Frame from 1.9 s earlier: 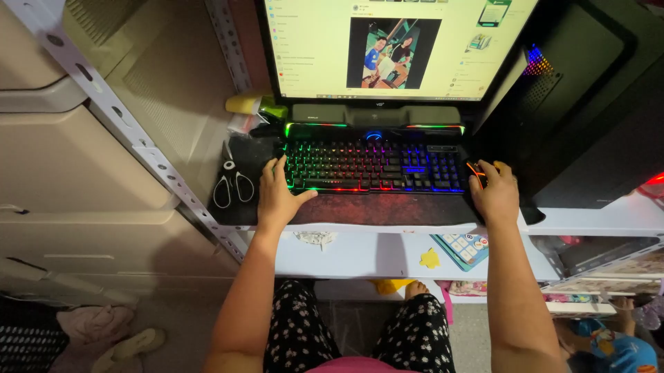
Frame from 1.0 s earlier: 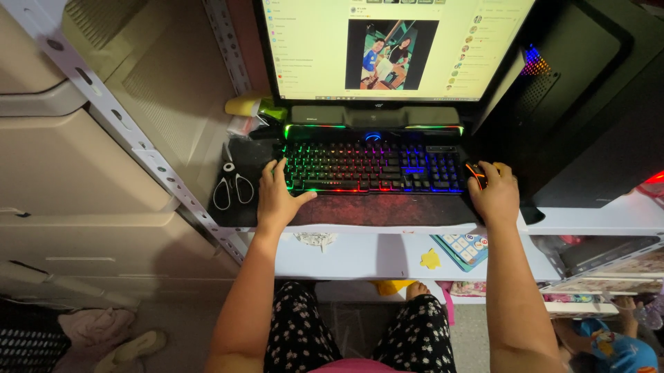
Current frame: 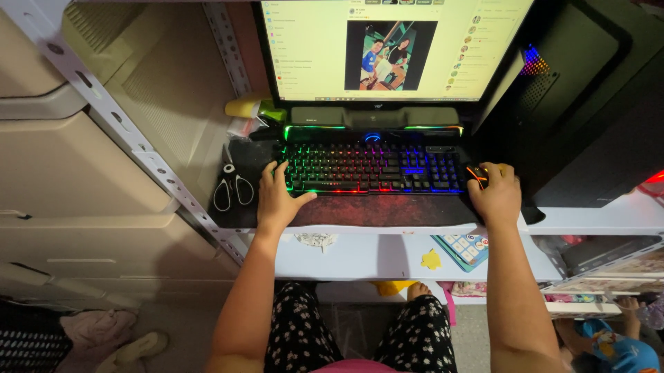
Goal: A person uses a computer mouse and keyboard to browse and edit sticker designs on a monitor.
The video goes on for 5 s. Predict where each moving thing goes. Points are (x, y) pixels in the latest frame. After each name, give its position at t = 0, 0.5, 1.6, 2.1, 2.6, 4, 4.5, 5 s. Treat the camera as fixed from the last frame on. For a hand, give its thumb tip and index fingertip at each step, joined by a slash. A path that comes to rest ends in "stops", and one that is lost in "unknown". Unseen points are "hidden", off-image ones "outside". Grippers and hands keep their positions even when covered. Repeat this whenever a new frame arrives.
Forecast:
right hand: (474, 179)/(483, 164) (473, 181)/(481, 165) (470, 178)/(474, 165) (332, 206)/(340, 169) (328, 195)/(337, 167) (350, 193)/(361, 174) (342, 196)/(347, 182) (342, 200)/(346, 184)

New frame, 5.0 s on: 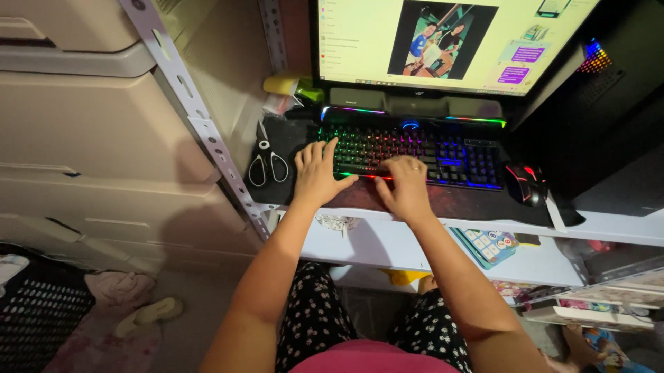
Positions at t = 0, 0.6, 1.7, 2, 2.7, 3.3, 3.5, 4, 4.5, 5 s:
right hand: (376, 180)/(381, 165) (349, 179)/(360, 152) (361, 174)/(377, 144) (384, 170)/(397, 150) (395, 171)/(409, 157) (376, 173)/(393, 145) (376, 170)/(402, 137) (389, 160)/(414, 135) (372, 169)/(386, 141) (363, 156)/(371, 139)

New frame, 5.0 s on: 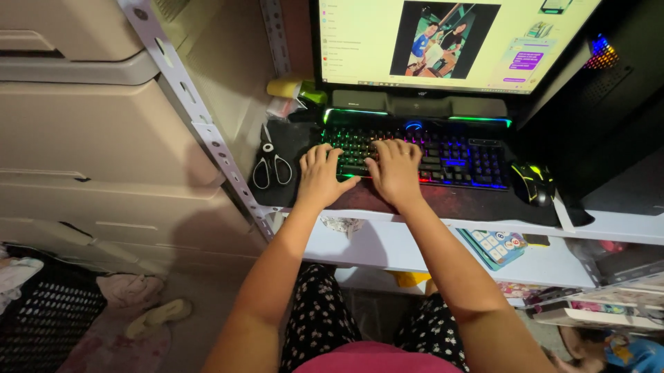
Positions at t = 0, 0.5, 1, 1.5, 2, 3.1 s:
right hand: (366, 159)/(374, 142) (408, 167)/(424, 152) (378, 178)/(388, 156) (372, 178)/(380, 158) (386, 167)/(400, 146) (461, 167)/(480, 150)

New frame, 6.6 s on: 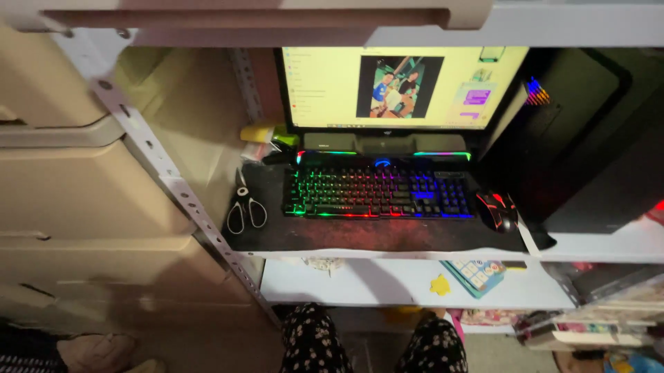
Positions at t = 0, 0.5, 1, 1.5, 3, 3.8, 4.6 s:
left hand: (143, 355)/outside (315, 221)/(289, 185) (319, 209)/(292, 180) (317, 210)/(298, 185) (312, 209)/(297, 186) (310, 208)/(299, 189) (312, 209)/(301, 191)
right hand: (572, 254)/(589, 231) (485, 203)/(494, 185) (481, 203)/(489, 186) (487, 198)/(498, 183) (485, 201)/(493, 186) stops

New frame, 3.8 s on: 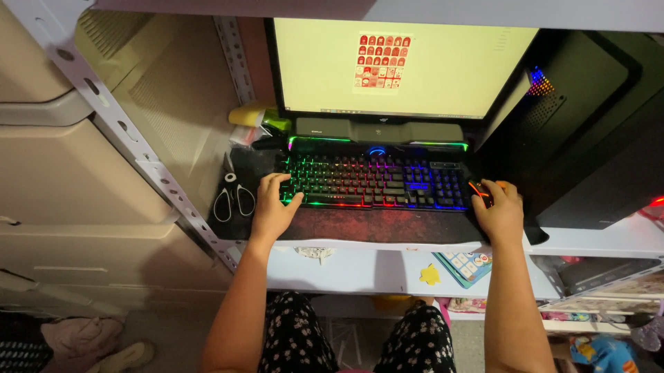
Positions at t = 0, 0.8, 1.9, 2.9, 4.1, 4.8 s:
left hand: (300, 197)/(289, 177) (302, 198)/(291, 179) (306, 210)/(294, 186) (326, 210)/(301, 182) (319, 209)/(291, 177) (317, 209)/(289, 177)

